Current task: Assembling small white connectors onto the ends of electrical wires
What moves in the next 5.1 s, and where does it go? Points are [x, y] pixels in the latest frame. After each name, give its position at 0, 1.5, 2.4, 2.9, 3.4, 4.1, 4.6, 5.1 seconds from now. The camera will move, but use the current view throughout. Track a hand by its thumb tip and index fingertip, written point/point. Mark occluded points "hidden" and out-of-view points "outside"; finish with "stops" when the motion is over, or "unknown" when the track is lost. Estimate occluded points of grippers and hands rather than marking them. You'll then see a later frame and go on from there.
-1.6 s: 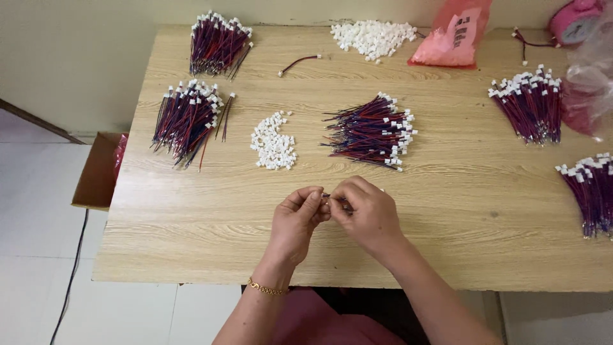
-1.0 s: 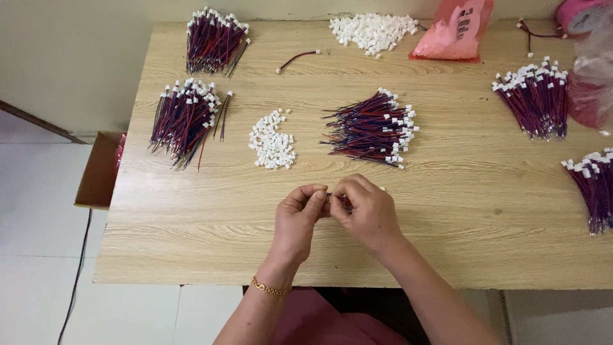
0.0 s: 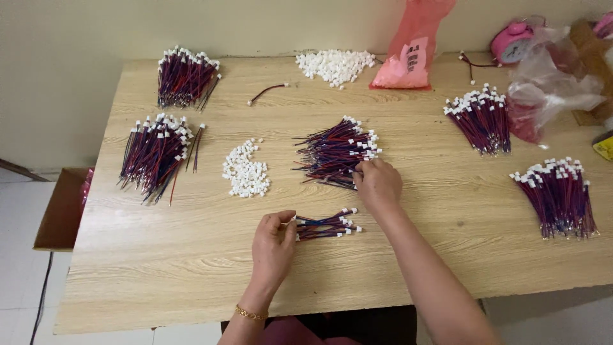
red and blue wire pair with white plug: hidden [311, 221] [297, 225] [308, 218] [309, 217] [305, 230] stops
left hand: [294, 225]/[295, 216] [289, 230]/[293, 232] [293, 229]/[294, 227] [269, 215]/[262, 205] [265, 195]/[260, 194] [289, 227]/[299, 222] stops
right hand: [355, 176]/[358, 170] [329, 220]/[326, 211] [306, 228]/[303, 229] [313, 222]/[312, 223] [314, 221]/[313, 222] [308, 235]/[311, 237] [310, 236]/[313, 238] [311, 235]/[315, 239]

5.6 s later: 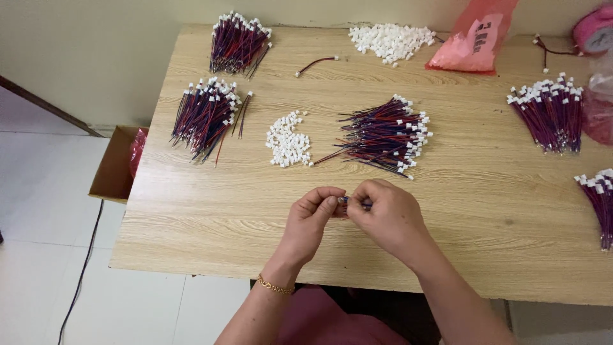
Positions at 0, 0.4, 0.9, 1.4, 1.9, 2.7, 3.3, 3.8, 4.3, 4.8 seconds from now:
red and blue wire pair with white plug: [329, 155] [329, 155] [329, 155] [329, 155] [329, 155] [331, 156] [312, 176] [349, 199] [337, 199] [347, 197]
small white connector: [341, 199] [337, 196] [333, 192] [334, 194] [338, 195] [331, 192] hidden hidden hidden hidden
left hand: [335, 198]/[344, 193] [338, 198]/[345, 193] [328, 190]/[335, 184] [328, 192]/[335, 187] [331, 194]/[339, 188] [314, 163]/[311, 162] [332, 190]/[334, 190] [345, 196]/[343, 176] [344, 199]/[350, 198] [345, 200]/[349, 201]
right hand: [352, 202]/[357, 205] [350, 199]/[353, 203] [343, 196]/[338, 193] [346, 199]/[350, 201] [349, 196]/[353, 200] [346, 201]/[346, 196] [338, 196]/[336, 188] [349, 205]/[350, 202] [356, 196]/[355, 188] [353, 190]/[355, 188]

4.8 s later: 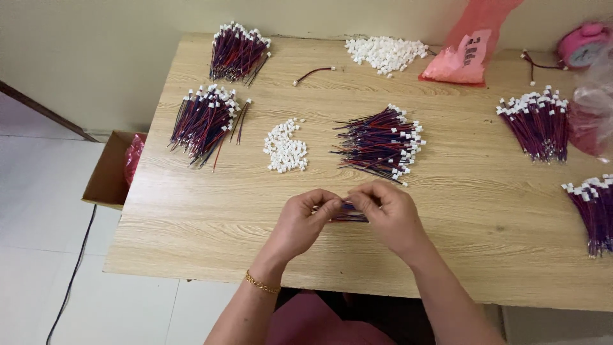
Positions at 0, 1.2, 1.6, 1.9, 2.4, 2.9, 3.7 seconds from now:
left hand: [341, 203]/[345, 205] [327, 201]/[332, 204] [328, 204]/[329, 205] [330, 205]/[330, 202] [303, 167]/[303, 167] [312, 179]/[311, 174] [325, 199]/[330, 194]
right hand: [349, 193]/[351, 192] [344, 203]/[345, 205] [343, 200]/[341, 198] [342, 204]/[340, 202] [350, 196]/[349, 197] [347, 202]/[347, 203] [346, 207]/[346, 213]

